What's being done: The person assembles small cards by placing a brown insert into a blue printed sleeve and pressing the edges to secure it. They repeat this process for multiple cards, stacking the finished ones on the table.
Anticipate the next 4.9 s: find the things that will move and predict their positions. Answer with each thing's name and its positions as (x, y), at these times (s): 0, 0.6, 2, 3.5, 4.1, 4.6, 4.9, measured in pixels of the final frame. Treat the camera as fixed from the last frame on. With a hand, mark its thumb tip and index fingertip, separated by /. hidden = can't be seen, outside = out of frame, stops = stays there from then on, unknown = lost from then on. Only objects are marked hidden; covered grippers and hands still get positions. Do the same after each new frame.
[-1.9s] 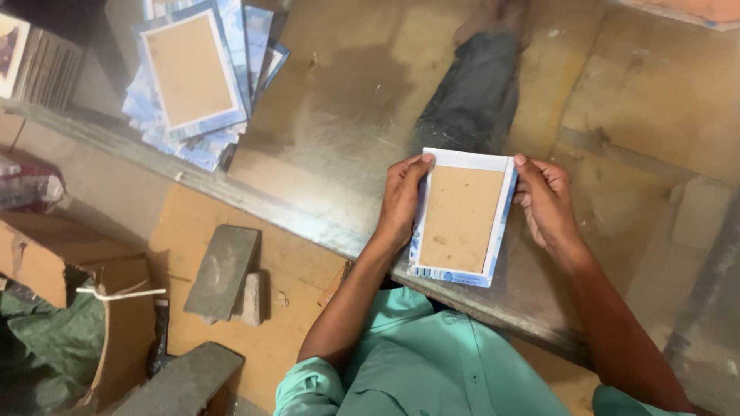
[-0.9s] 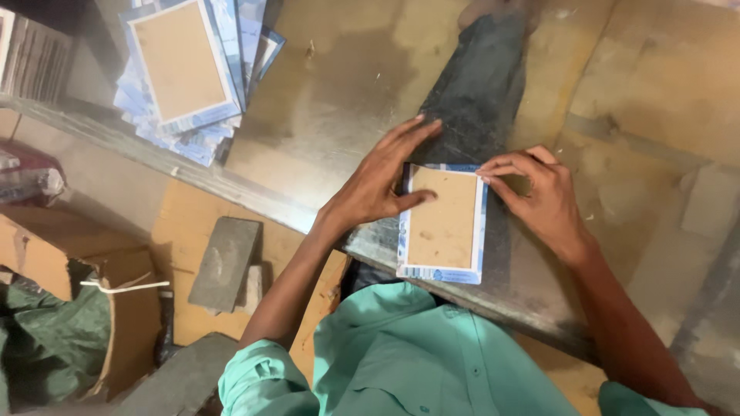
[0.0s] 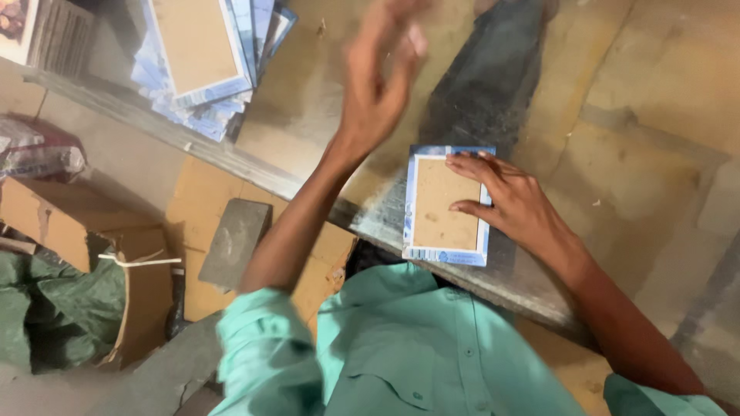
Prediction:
blue printed card with brown insert: (447, 206) (441, 204) (438, 229) (186, 42) stops
blue printed card with brown insert: hidden hidden outside outside (428, 246) (446, 169) (448, 163)
left hand: (404, 47)/(408, 19) (519, 94)/(552, 49) (455, 204)/(430, 184) outside (385, 199)/(421, 162) (417, 155)/(431, 117) (419, 163)/(430, 134)
right hand: (451, 208)/(454, 160) (444, 207)/(521, 131) (443, 229)/(489, 144) (491, 170)/(536, 118) (491, 254)/(469, 211) (498, 151)/(477, 115) (446, 172)/(440, 130)

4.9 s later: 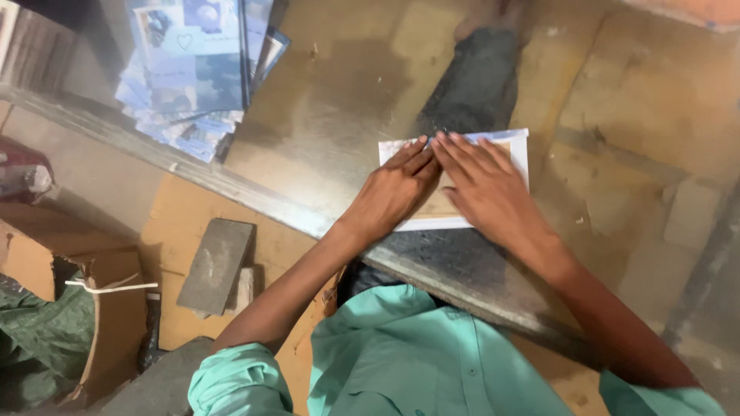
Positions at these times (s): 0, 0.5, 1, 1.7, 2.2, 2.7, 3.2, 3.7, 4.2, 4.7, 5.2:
blue printed card with brown insert: (453, 180) (449, 183) (444, 193) (445, 209) (451, 183) (457, 195) (451, 188) (462, 217) (446, 219) (438, 233) (438, 232)
left hand: (426, 180)/(437, 151) (409, 159)/(407, 130) (446, 157)/(420, 154) (426, 209)/(474, 170) (424, 183)/(441, 149) (454, 202)/(452, 170) (412, 190)/(391, 140) (437, 199)/(451, 185) (423, 145)/(439, 163) (426, 173)/(440, 137) (440, 203)/(452, 179)
right hand: (453, 189)/(447, 148) (445, 211)/(504, 136) (452, 207)/(536, 133) (488, 210)/(491, 171) (480, 178)/(475, 160) (472, 209)/(523, 151) (442, 231)/(494, 155) (490, 192)/(523, 139) (507, 159)/(489, 167) (468, 186)/(472, 170) (452, 230)/(462, 153)

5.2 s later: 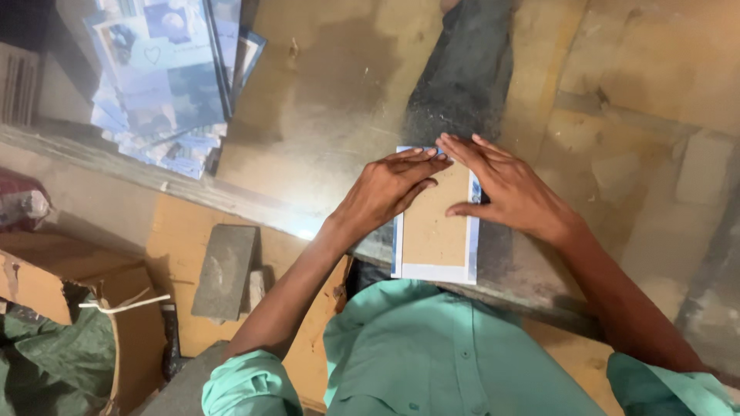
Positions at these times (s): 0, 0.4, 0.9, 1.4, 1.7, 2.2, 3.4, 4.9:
blue printed card with brown insert: (437, 216) (431, 230) (429, 223) (424, 222) (428, 222) (496, 208) (454, 216) (458, 216)
left hand: (435, 186)/(444, 161) (389, 60)/(395, 44) (457, 82)/(486, 32) (503, 106)/(514, 76) (456, 143)/(441, 139) (454, 172)/(467, 167) (433, 167)/(441, 141) (539, 135)/(567, 103)
right hand: (449, 212)/(449, 134) (444, 216)/(437, 173) (435, 214)/(482, 140) (427, 217)/(486, 140) (425, 238)/(464, 148) (512, 149)/(500, 135) (486, 173)/(485, 158) (457, 207)/(538, 152)

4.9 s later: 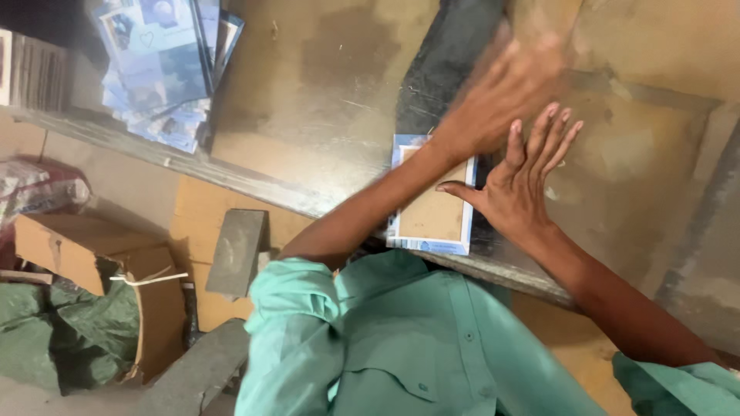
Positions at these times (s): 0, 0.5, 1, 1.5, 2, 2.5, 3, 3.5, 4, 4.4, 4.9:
blue printed card with brown insert: (432, 196) (431, 209) (148, 72) stops
blue printed card with brown insert: hidden hidden hidden outside outside outside (449, 218) (434, 194) (434, 189) (430, 196) (444, 191)
blue printed card with heart collage: hidden hidden hidden hidden hidden outside (364, 16) stops
left hand: (532, 112)/(559, 76) (471, 147)/(453, 125) (95, 66)/(11, 49) outside outside outside (370, 103)/(389, 94) (406, 171)/(423, 148) (378, 179)/(385, 164) (417, 149)/(397, 146) (348, 171)/(374, 115)
right hand: (446, 189)/(519, 130) (427, 236)/(463, 155) (460, 185)/(470, 183) (481, 208)/(475, 145) (487, 207)/(485, 136) (497, 189)/(545, 122) (476, 231)/(474, 201) (468, 177)/(470, 150) (450, 199)/(472, 140) (418, 215)/(475, 134) (486, 194)/(483, 193)

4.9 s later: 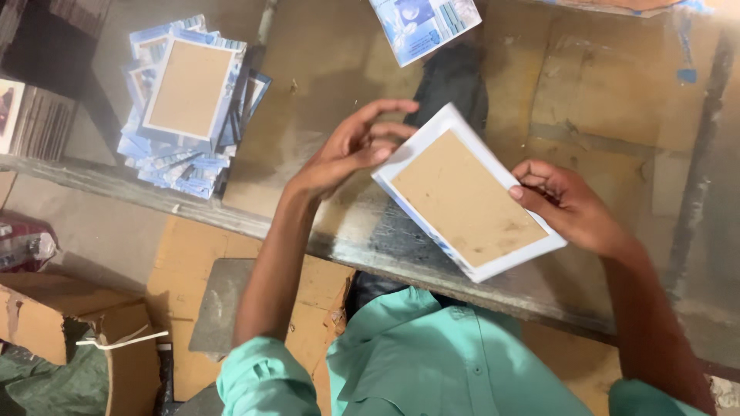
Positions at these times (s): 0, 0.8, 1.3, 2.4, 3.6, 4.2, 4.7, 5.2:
blue printed card with brown insert: (468, 194) (470, 203) (465, 198) (443, 199) (501, 193) (488, 187) (482, 195) (478, 215)
left hand: (396, 167)/(418, 118) (434, 185)/(451, 162) (432, 194)/(447, 178) (436, 176)/(412, 196) (477, 127)/(484, 146) (449, 118)/(462, 145) (459, 132)/(466, 133) (466, 191)/(479, 161)
right hand: (509, 194)/(504, 195) (493, 170)/(496, 154) (467, 206)/(473, 162) (459, 238)/(486, 202) (549, 120)/(521, 127) (543, 128)/(520, 147) (518, 144)/(509, 138) (495, 186)/(503, 148)

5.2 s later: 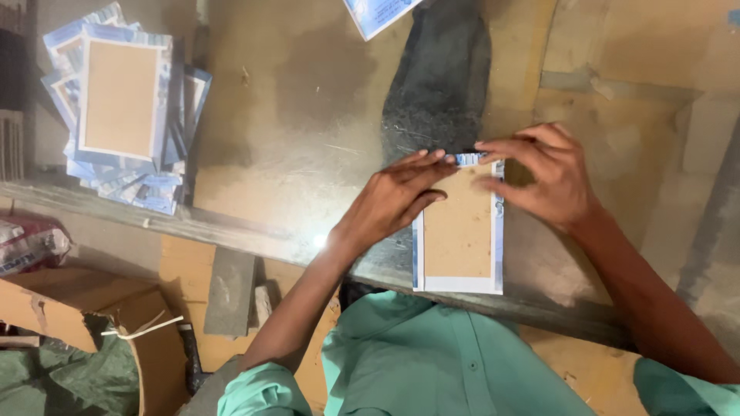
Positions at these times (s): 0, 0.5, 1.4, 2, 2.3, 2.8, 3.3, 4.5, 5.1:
blue printed card with brown insert: (458, 223) (461, 221) (447, 218) (498, 33) (514, 120) (503, 165) (499, 178) (482, 224) (482, 197)
left hand: (443, 198)/(455, 163) (459, 116)/(457, 103) (555, 119)/(587, 78) (428, 117)/(422, 112) (477, 201)/(489, 169) (446, 138)/(470, 140) (446, 132)/(466, 138) (468, 201)/(474, 130) (457, 85)/(469, 66)
right hand: (477, 187)/(484, 144) (473, 212)/(464, 166) (460, 192)/(506, 112) (517, 173)/(621, 112) (548, 114)/(551, 73) (545, 105)/(528, 96) (550, 101)/(539, 104) (513, 172)/(510, 153) (485, 207)/(486, 135)

